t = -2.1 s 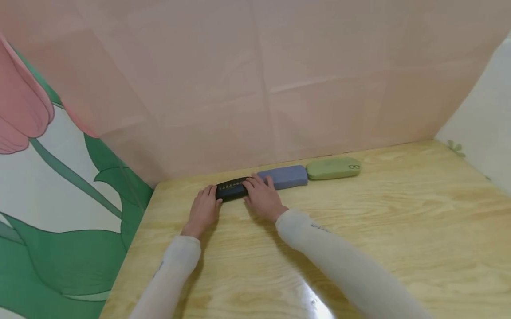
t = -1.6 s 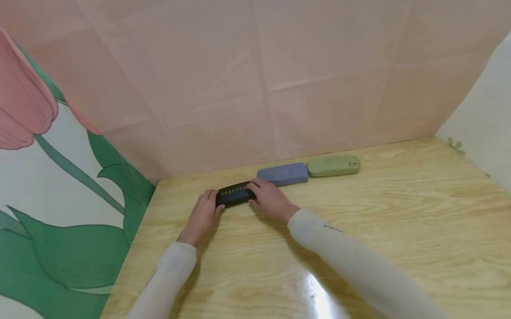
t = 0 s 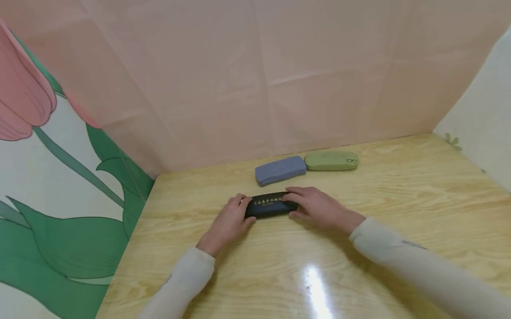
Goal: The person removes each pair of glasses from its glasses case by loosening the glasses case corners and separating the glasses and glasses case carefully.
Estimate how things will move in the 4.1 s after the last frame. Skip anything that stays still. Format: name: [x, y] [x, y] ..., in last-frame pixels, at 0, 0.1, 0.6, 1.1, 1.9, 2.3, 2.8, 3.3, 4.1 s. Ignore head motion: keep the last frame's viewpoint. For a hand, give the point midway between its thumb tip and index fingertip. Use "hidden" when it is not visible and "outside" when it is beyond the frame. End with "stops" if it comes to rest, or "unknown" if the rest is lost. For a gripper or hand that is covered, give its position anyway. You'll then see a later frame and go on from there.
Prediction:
black glasses case with gold lettering: [271, 205] [273, 205] [282, 205] [283, 205] [280, 205] stops
left hand: [263, 207] [265, 207] [274, 207] [278, 205] stops
right hand: [295, 208] [298, 208] [302, 205] [301, 206] [297, 205] [297, 205] [297, 204] [297, 201] [296, 196]

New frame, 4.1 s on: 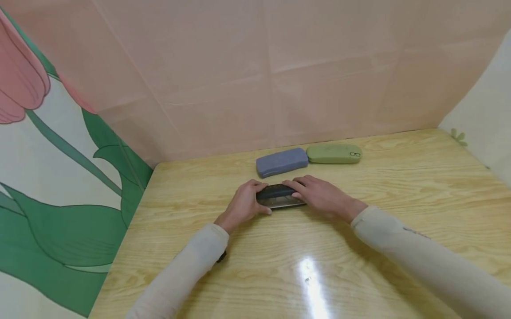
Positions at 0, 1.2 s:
right hand: [297, 190] [299, 177]

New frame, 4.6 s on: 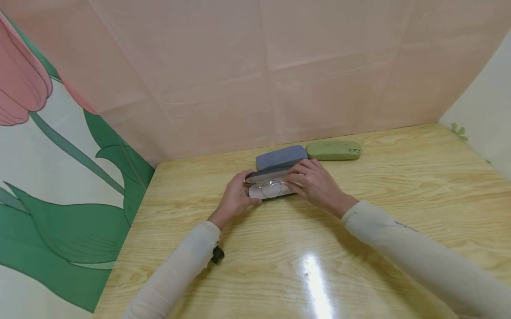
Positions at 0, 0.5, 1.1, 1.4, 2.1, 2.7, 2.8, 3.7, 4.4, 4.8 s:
thin metal-framed glasses: [271, 188] [270, 188] [272, 203] [268, 211] [257, 218] [254, 221] stops
right hand: [294, 184] [293, 185] [286, 199] [279, 207] [268, 214] [262, 216] [261, 217] [261, 214] [298, 185] [305, 170]

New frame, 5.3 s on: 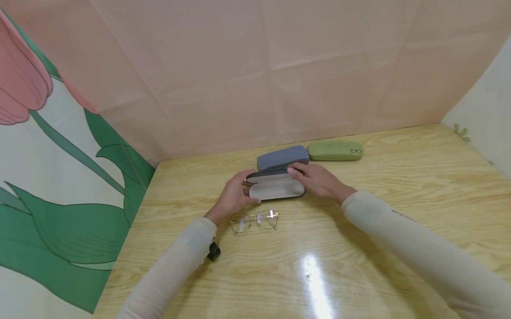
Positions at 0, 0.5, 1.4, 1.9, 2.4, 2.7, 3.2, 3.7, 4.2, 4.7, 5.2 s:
black glasses case with gold lettering: [275, 183] [275, 184] [276, 187] [275, 189] [276, 188] [276, 189] [277, 189] [279, 189] [272, 189] [254, 185] [239, 182]
left hand: [268, 186] [268, 187] [270, 190] [271, 191] [272, 193] [272, 194] [276, 193] [279, 193] [272, 193] [254, 191] [240, 188]
right hand: [299, 169] [296, 169] [294, 176] [294, 182] [294, 186] [294, 188] [294, 189] [295, 190] [296, 189] [303, 193] [308, 194]

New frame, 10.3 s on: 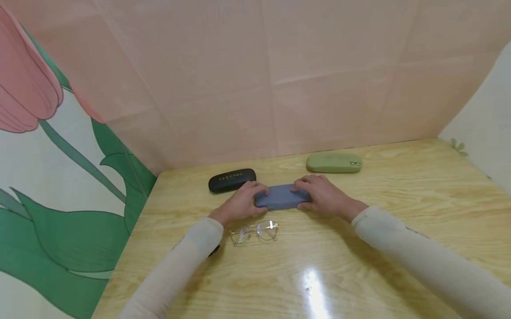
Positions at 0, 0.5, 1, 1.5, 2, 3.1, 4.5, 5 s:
left hand: [278, 203] [278, 203] [278, 203] [279, 202] [279, 201] [278, 198] [274, 191] [275, 190]
right hand: [305, 199] [303, 195] [304, 195] [304, 194] [303, 194] [302, 186] [304, 174] [299, 189]

